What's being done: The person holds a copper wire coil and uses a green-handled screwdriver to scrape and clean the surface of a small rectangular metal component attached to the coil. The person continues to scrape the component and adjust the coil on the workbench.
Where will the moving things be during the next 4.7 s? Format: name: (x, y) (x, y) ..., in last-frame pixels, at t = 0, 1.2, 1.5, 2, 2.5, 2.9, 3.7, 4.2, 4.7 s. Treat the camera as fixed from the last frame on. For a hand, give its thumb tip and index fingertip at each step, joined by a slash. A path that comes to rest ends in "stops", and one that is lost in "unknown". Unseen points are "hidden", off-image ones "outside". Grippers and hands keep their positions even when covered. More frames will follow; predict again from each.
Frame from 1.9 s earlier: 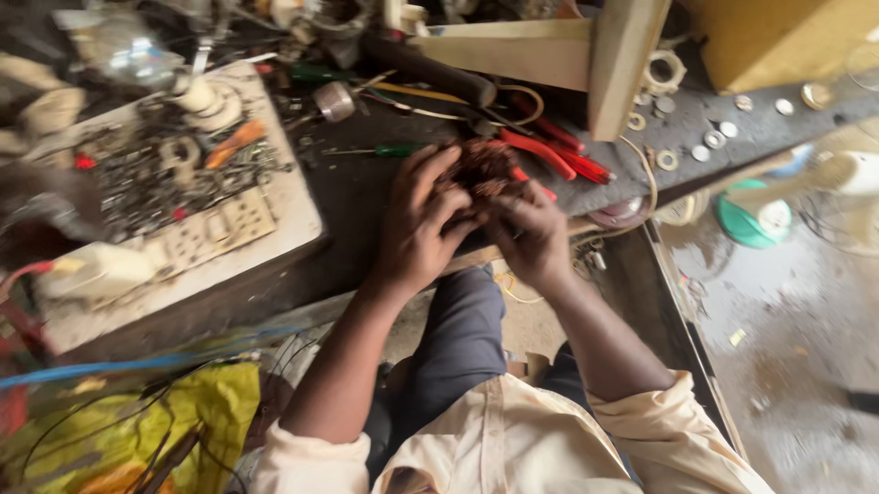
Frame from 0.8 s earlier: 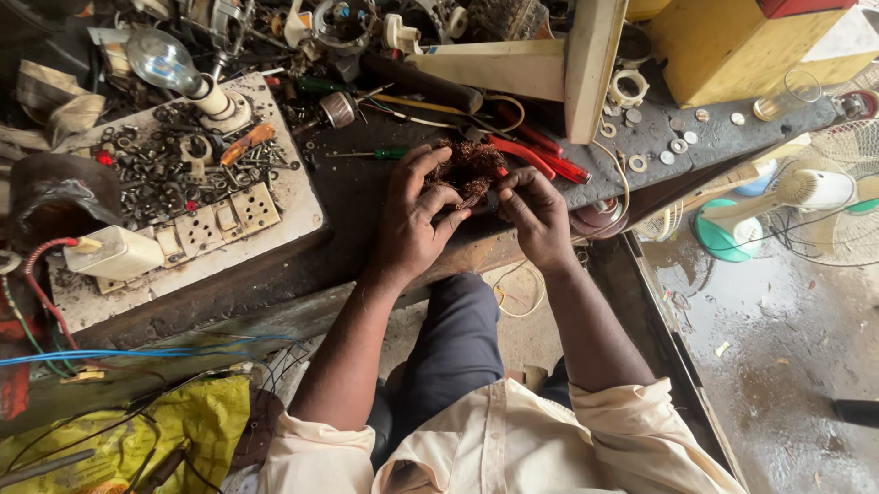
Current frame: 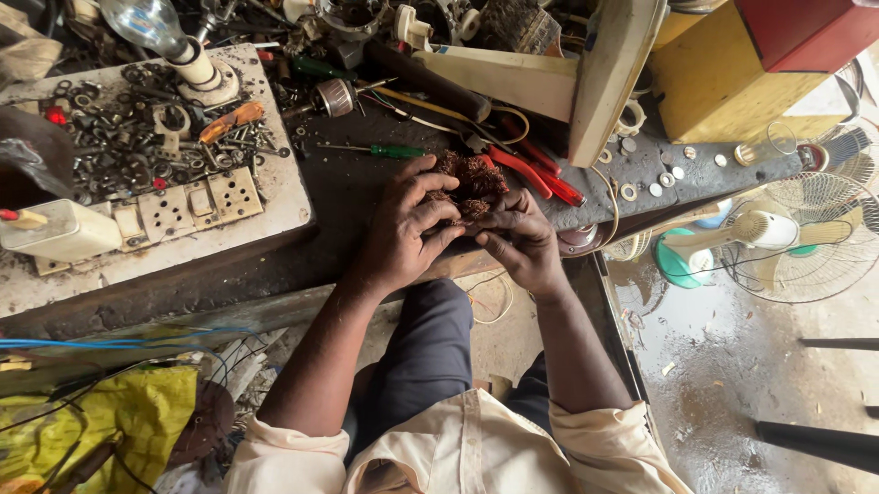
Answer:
right hand: (476, 241)/(477, 223) (476, 235)/(475, 219) (476, 235)/(473, 211) (478, 234)/(474, 213) (499, 214)/(499, 210) (505, 224)/(504, 219) (472, 229)/(468, 213) (479, 226)/(476, 216) (471, 224)/(465, 208)

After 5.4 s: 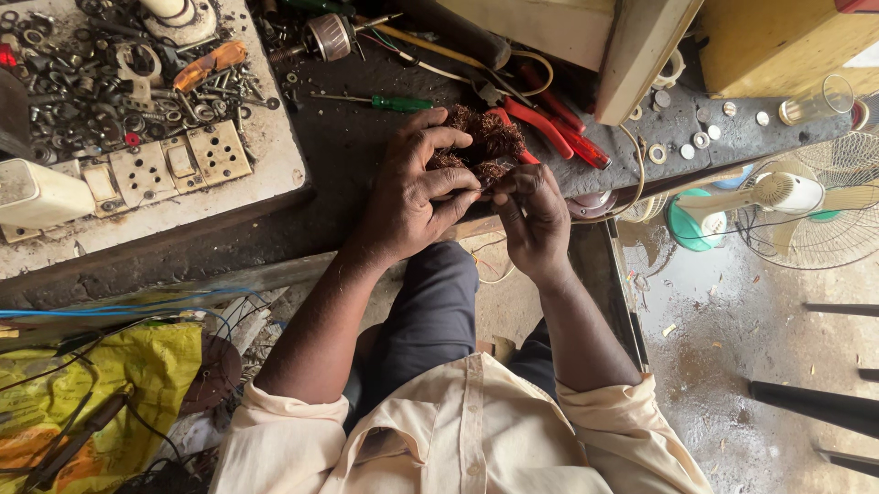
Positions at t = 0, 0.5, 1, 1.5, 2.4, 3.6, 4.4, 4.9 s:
left hand: (477, 197)/(472, 186) (476, 196)/(472, 187) (471, 193)/(468, 187) (475, 191)/(474, 186) (471, 193)/(470, 185) (466, 191)/(461, 184) (470, 195)/(459, 182) (498, 185)/(495, 157)
right hand: (493, 187)/(496, 184) (530, 159)/(532, 154) (539, 178)/(538, 159) (505, 184)/(527, 155) (503, 180)/(510, 170) (489, 202)/(507, 177) (487, 200)/(504, 173) (483, 198)/(508, 168)

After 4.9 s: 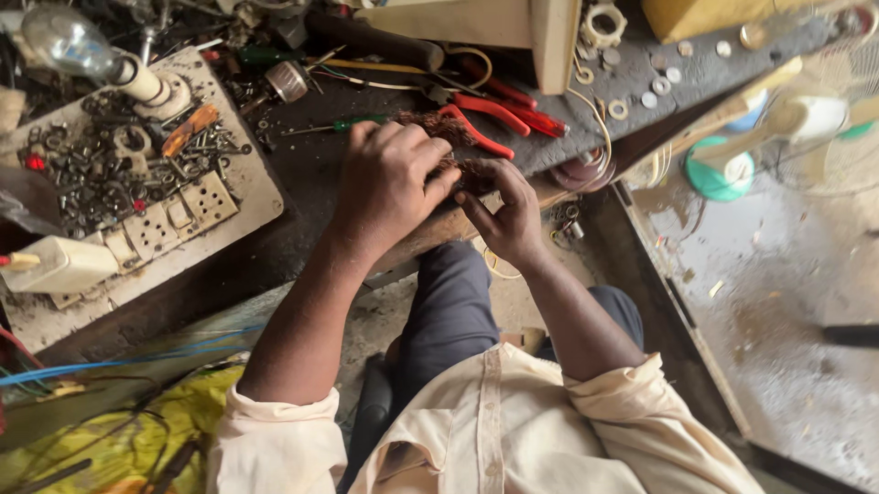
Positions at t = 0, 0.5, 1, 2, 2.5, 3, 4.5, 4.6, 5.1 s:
copper wire coil on metal core: (435, 148) (440, 145) (442, 145) (432, 156) (424, 165) (407, 153) (414, 154) stops
left hand: (456, 174)/(445, 149) (455, 156)/(438, 158) (447, 147)/(437, 139) (437, 197)/(408, 155) (433, 216)/(409, 163) (416, 201)/(393, 156) (415, 204)/(399, 168) (417, 204)/(399, 163) (413, 205)/(418, 179)
right hand: (450, 190)/(463, 156) (449, 179)/(464, 157) (449, 183)/(471, 154) (453, 180)/(465, 147) (458, 195)/(451, 165) (431, 176)/(422, 159) (437, 191)/(430, 179) (439, 191)/(433, 182) (492, 161)/(488, 157)

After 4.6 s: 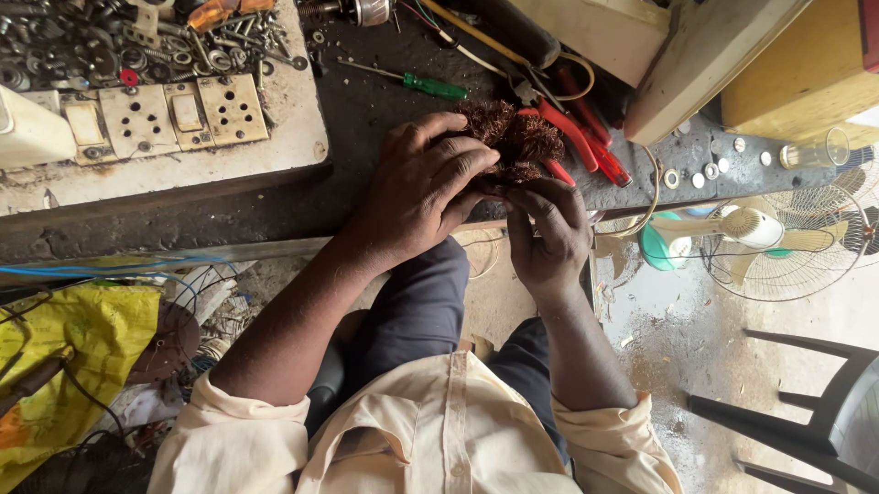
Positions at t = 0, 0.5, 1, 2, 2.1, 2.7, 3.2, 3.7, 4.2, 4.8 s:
copper wire coil on metal core: (510, 145) (512, 144) (512, 157) (522, 152) (519, 151) (520, 155) (506, 151) (521, 178) (509, 194) (502, 191)
left hand: (481, 197)/(494, 151) (478, 197)/(501, 175) (481, 203)/(494, 184) (491, 195)/(500, 180) (491, 194)/(498, 181) (492, 198)/(495, 188) (483, 203)/(488, 66) (474, 199)/(521, 134) (459, 210)/(503, 179) (467, 250)/(471, 190)
right hand: (508, 195)/(514, 186) (562, 186)/(562, 181) (559, 181)/(559, 179) (534, 194)/(562, 175) (532, 192)/(560, 173) (526, 203)/(559, 176) (521, 210)/(548, 185) (540, 236)/(578, 184) (503, 228)/(536, 182) (496, 226)/(518, 194)

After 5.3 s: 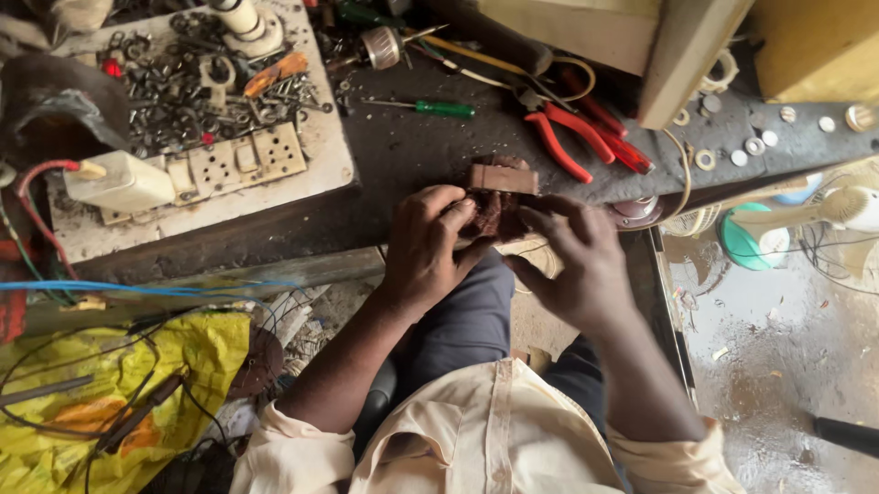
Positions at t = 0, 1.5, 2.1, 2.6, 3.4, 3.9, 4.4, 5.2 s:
copper wire coil on metal core: (501, 195) (490, 186) (490, 189) (498, 190) (497, 185) (497, 182) (516, 192) (526, 201)
green-handled screwdriver: (419, 106) (419, 106) (419, 106) (419, 106) (416, 107) (426, 102) (610, 240) (578, 241)
left hand: (492, 242)/(468, 204) (489, 231)/(470, 207) (463, 214)/(428, 164) (531, 263)/(453, 184) (489, 227)/(431, 166) (531, 228)/(455, 156) (515, 256)/(502, 179) (524, 264)/(533, 189)
right hand: (517, 258)/(526, 211) (522, 206)/(494, 189) (505, 225)/(535, 164) (515, 229)/(544, 185) (465, 115)/(459, 72) (462, 112)/(459, 89) (627, 270)/(670, 247) (595, 255)/(617, 219)

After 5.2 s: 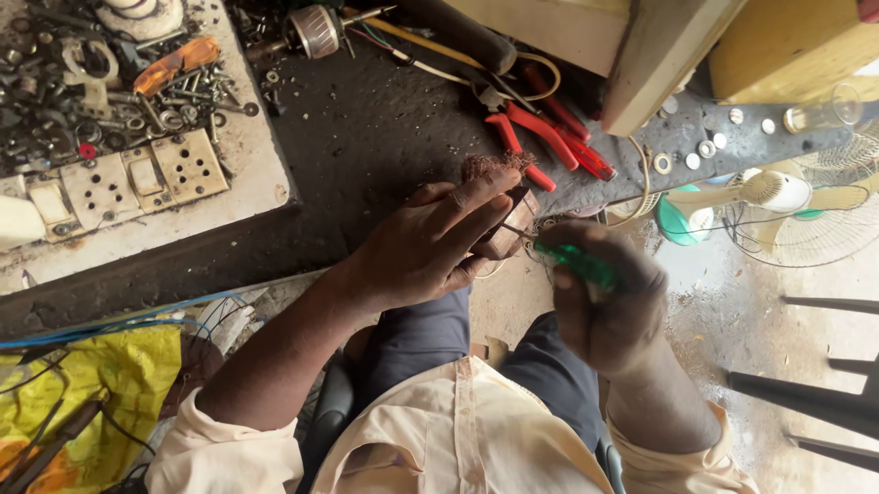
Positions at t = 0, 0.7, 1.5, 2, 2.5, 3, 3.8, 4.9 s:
copper wire coil on metal core: (494, 206) (480, 198) (453, 188) (458, 185) (460, 186) (481, 211) (484, 219) (490, 232)
green-handled screwdriver: (547, 247) (524, 240) (493, 208) (468, 181) (464, 190) (481, 255) (492, 268) (509, 315)
left hand: (489, 266)/(504, 197) (481, 261)/(453, 164) (482, 242)/(450, 197) (479, 228)/(448, 191) (461, 239)/(442, 187) (456, 224)/(432, 167) (461, 221)/(439, 173) (445, 223)/(448, 177)
right hand: (564, 263)/(590, 230) (541, 275)/(561, 268) (474, 221)/(467, 201) (474, 204)/(472, 176) (478, 214)/(469, 193) (472, 273)/(490, 266) (479, 264)/(485, 264) (501, 355)/(517, 353)

